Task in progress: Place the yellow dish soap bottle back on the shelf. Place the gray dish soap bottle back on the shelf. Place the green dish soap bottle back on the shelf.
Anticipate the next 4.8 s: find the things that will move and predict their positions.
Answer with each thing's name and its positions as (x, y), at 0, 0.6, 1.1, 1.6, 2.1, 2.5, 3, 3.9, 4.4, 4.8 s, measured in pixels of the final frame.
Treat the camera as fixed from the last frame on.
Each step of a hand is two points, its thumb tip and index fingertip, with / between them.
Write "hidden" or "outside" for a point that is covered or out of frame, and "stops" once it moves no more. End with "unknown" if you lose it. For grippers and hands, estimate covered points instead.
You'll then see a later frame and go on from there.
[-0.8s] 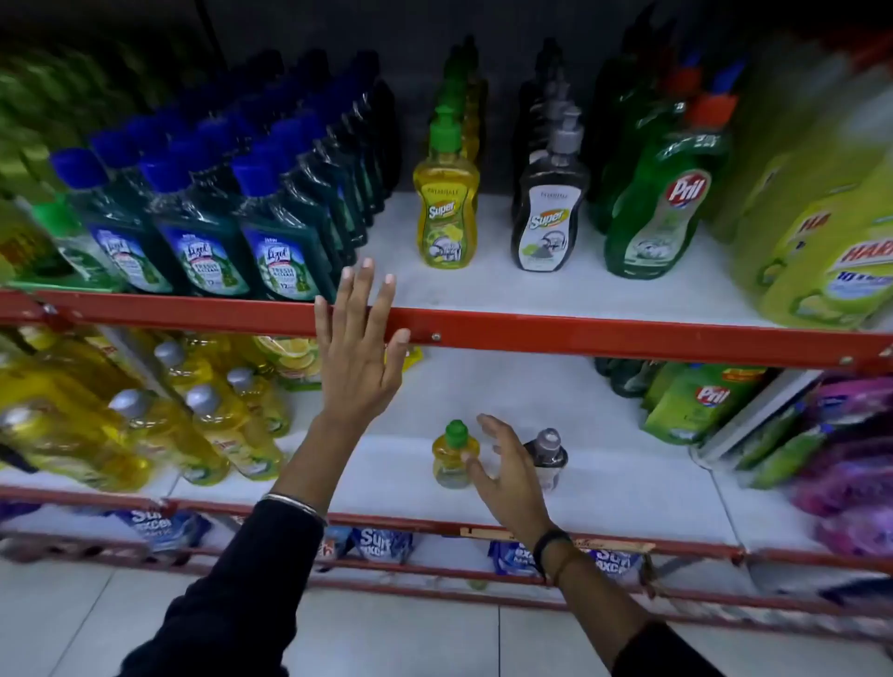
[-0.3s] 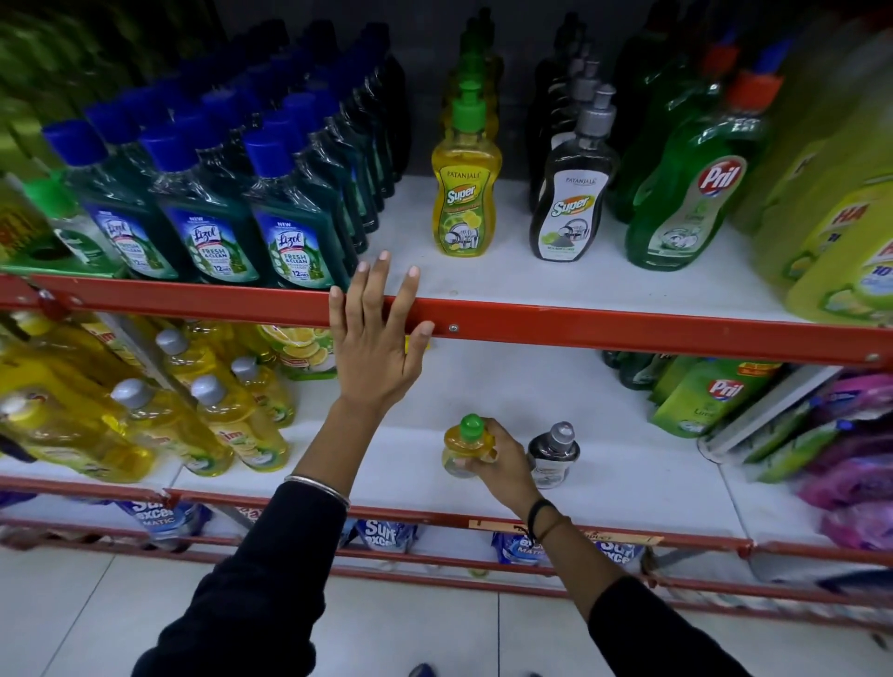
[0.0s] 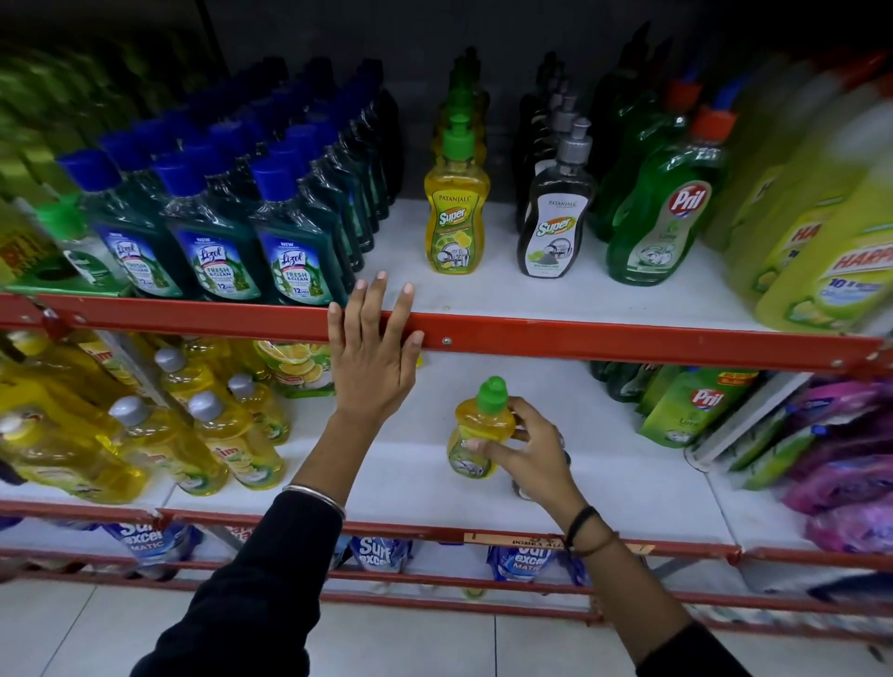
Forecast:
yellow dish soap bottle: (481, 430) (508, 224) (458, 239) stops
gray dish soap bottle: (537, 468) (537, 468) (537, 468) (537, 468) (548, 469) (582, 399) (592, 235) (567, 249) stops
left hand: (413, 323)/(399, 277) (414, 322)/(397, 278) (415, 322)/(398, 277) (413, 321)/(395, 277) (414, 322)/(394, 279) (411, 321)/(391, 280) (413, 319)/(392, 278) (563, 262)/(551, 196) (563, 269)/(559, 202) (565, 269)/(558, 202)
right hand: (467, 443)/(481, 407) (496, 226)/(526, 189) (433, 236)/(466, 200) (550, 397)/(558, 371) (547, 483)/(545, 447) (574, 408)/(596, 363) (584, 230)/(616, 195) outside outside outside

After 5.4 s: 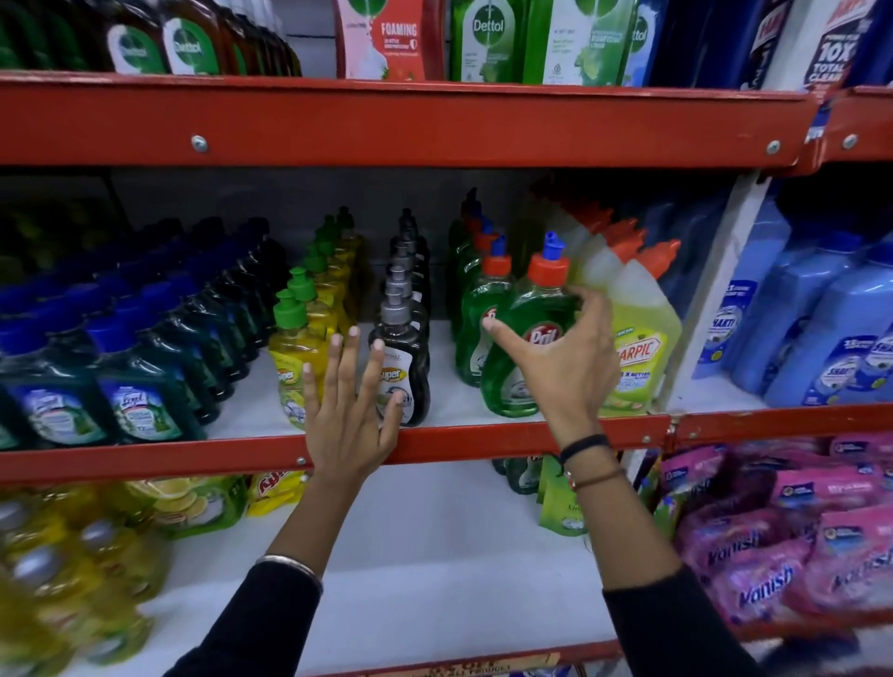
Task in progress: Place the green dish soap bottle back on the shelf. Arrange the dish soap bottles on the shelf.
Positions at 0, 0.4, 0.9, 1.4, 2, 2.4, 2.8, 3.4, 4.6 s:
green Pril dish soap bottle: (532, 335) (496, 349) stops
left hand: (396, 385)/(372, 333) (391, 386)/(373, 338) (459, 361)/(441, 337) (448, 354)/(472, 325) (357, 362)/(363, 330) (337, 362)/(376, 342) (326, 367)/(376, 345) (259, 397)/(313, 361) (158, 364)/(260, 343)
right hand: (490, 315)/(567, 286) (455, 332)/(531, 305) (579, 350)/(535, 334) (584, 355)/(527, 336) (442, 399)/(431, 361) (447, 363)/(425, 346) (458, 363)/(426, 347) (401, 405)/(420, 364) (341, 354)/(315, 347)

